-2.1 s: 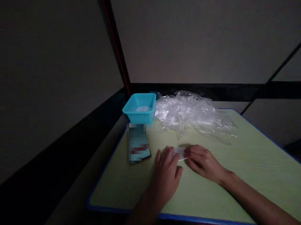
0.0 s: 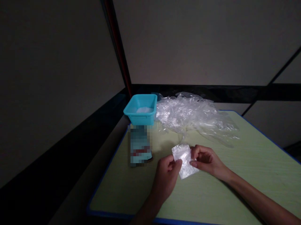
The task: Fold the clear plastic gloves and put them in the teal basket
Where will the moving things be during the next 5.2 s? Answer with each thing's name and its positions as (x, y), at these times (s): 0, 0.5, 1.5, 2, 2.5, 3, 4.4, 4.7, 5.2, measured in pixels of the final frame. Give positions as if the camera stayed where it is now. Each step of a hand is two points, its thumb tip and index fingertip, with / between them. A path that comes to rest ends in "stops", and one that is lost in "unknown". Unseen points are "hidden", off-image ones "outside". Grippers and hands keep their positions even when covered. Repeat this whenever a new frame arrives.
clear plastic glove: (184, 161) (186, 156) (185, 152) (190, 137) (177, 108) (150, 101) (141, 114) stops
left hand: (185, 160)/(185, 166) (184, 161)/(181, 169) (174, 161)/(175, 148) (209, 189)/(211, 191) (152, 121)/(154, 110) (147, 132)/(152, 122) stops
right hand: (192, 164)/(197, 163) (191, 158)/(188, 153) (191, 157)/(187, 146) (194, 141)/(192, 134) (180, 110)/(180, 108) (154, 102)/(152, 102) (142, 117)/(138, 115) (143, 119)/(139, 112) (139, 119)/(139, 117)

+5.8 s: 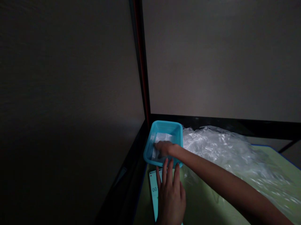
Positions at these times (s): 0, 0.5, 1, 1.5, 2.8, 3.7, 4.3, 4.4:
clear plastic glove: hidden hidden hidden (219, 180) (231, 199) (245, 213) (236, 206) (233, 205)
left hand: (173, 183)/(179, 165) (174, 182)/(178, 161) (181, 179)/(183, 164) outside (225, 209)/(217, 203) (228, 213)/(205, 185) (228, 211)/(201, 178) (236, 222)/(204, 179)
right hand: (157, 156)/(156, 151) (172, 140)/(168, 135) (242, 167)/(234, 162) (220, 198)/(220, 184) (269, 213)/(260, 178) (260, 217)/(244, 176) (261, 224)/(238, 178) (261, 222)/(238, 178)

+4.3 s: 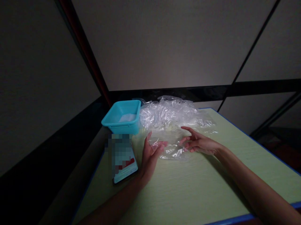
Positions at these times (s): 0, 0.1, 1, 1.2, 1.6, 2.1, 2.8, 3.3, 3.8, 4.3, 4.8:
clear plastic glove: (174, 144) (173, 144) (175, 156) (174, 163) (174, 146) (180, 144) (184, 157) (183, 166) (193, 184) (194, 186) (197, 183)
left hand: (164, 144)/(153, 134) (170, 150)/(155, 135) (162, 152)/(159, 141) (165, 151)/(169, 150) (158, 153)/(166, 145) (161, 149)/(166, 149) (163, 151)/(165, 156) (161, 155)/(167, 145) (190, 204)/(200, 188) (191, 205)/(193, 178) (193, 206)/(196, 175)
right hand: (186, 147)/(181, 129) (186, 147)/(181, 128) (183, 146)/(182, 142) (183, 171)/(177, 158) (183, 144)/(181, 147) (192, 127)/(192, 130) (189, 135)/(192, 142) (195, 125)/(195, 127) (182, 142)/(177, 144) (169, 169)/(157, 157) (185, 156)/(176, 140)

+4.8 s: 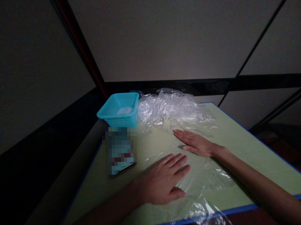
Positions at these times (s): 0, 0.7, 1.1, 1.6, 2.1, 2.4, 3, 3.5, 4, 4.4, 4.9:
clear plastic glove: (193, 176) (192, 175) (190, 176) (186, 178) (183, 176) (185, 176) (186, 176) (185, 175) (181, 177) (180, 166) (180, 166)
left hand: (188, 198)/(192, 169) (198, 157)/(187, 136) (188, 166)/(180, 144) (161, 183)/(162, 157) (166, 188)/(164, 159) (168, 187)/(164, 154) (217, 179)/(200, 150) (182, 190)/(174, 159) (175, 184)/(171, 156) (172, 171)/(169, 148) unknown
right hand: (182, 149)/(174, 134) (184, 143)/(177, 133) (184, 143)/(177, 132) (197, 134)/(187, 122) (202, 170)/(197, 146) (203, 167)/(197, 146) (204, 166)/(198, 147) (204, 165)/(198, 146) (201, 171)/(193, 149) (184, 182)/(181, 156) unknown

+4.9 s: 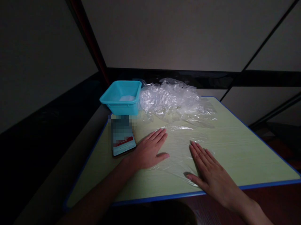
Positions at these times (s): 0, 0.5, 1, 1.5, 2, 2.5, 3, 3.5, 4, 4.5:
clear plastic glove: (178, 152) (178, 152) (179, 152) (179, 151) (179, 152) (179, 151) (179, 154) (182, 159) (198, 173) (178, 148)

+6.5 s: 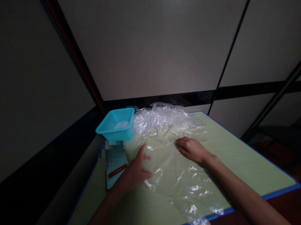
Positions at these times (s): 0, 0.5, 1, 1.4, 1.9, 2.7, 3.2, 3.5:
left hand: (149, 174)/(144, 145) (176, 157)/(174, 145) (171, 156)/(167, 144) (163, 157)/(160, 143) (174, 169)/(169, 151) (175, 172)/(171, 153) (171, 172)/(168, 154) (163, 173)/(160, 155)
right hand: (179, 148)/(175, 147) (182, 148)/(172, 142) (177, 153)/(173, 141) (177, 153)/(172, 141) (179, 148)/(173, 138) (175, 154)/(168, 142) (175, 156)/(170, 143) (177, 152)/(170, 142)

